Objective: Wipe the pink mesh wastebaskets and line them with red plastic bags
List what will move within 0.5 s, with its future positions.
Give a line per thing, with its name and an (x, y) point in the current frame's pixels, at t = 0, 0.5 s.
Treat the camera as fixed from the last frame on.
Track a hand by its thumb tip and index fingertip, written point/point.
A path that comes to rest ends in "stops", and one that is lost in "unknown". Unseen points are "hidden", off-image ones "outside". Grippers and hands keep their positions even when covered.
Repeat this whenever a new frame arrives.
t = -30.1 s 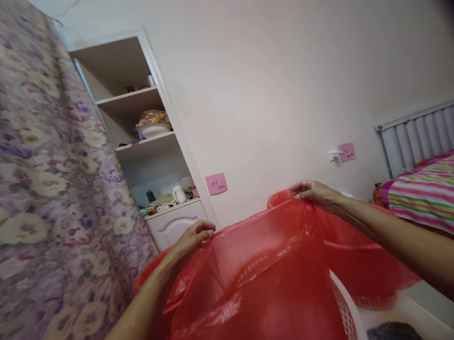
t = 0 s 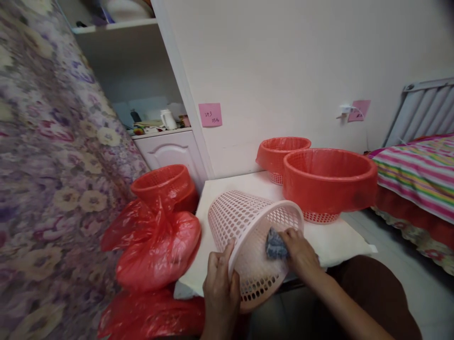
gray speckled cleaning cloth: (277, 245) (252, 294)
right hand: (291, 258)/(277, 241) (253, 307)/(241, 285)

